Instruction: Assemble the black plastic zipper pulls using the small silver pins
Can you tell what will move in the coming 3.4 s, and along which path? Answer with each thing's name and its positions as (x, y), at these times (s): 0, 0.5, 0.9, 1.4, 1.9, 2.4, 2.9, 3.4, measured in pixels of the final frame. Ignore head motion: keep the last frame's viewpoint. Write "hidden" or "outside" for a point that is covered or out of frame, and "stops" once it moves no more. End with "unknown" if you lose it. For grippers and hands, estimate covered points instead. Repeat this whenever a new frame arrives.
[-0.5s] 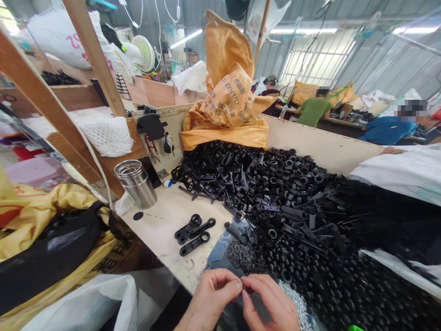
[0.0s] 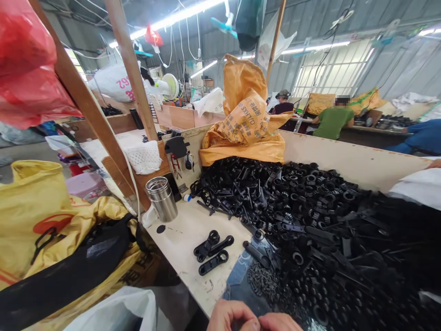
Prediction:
black plastic zipper pull: (214, 263) (214, 263) (221, 262) outside outside stops
slim black plastic zipper pull: (221, 246) (221, 246) (228, 253) stops

